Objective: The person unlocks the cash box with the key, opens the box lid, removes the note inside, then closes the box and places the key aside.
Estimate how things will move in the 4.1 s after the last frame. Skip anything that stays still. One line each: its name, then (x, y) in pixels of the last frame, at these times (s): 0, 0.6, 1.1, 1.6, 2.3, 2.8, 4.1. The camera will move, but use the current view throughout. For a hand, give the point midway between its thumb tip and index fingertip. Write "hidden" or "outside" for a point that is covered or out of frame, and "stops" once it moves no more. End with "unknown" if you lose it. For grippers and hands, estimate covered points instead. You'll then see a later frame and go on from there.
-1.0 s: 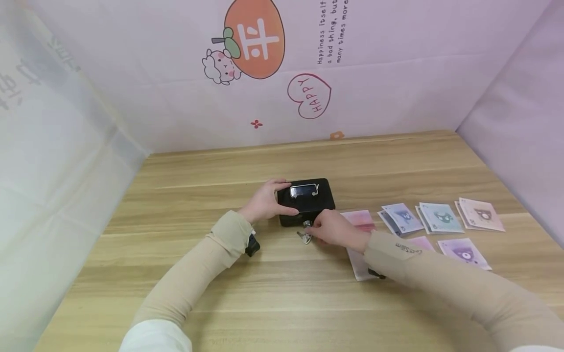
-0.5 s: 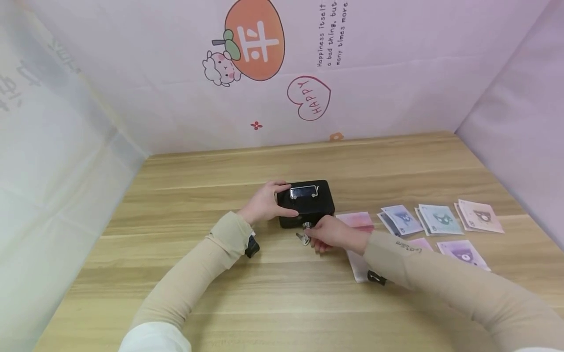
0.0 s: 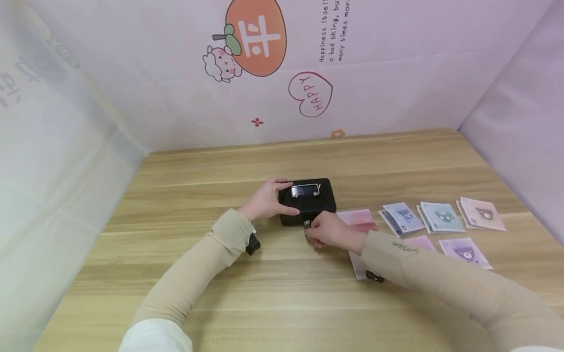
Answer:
bunch of small silver keys: (308, 234) (307, 229) (307, 230) (309, 229) (342, 183) (350, 190) hidden
right hand: (316, 239) (318, 235) (318, 238) (321, 236) (349, 183) (358, 189) unknown

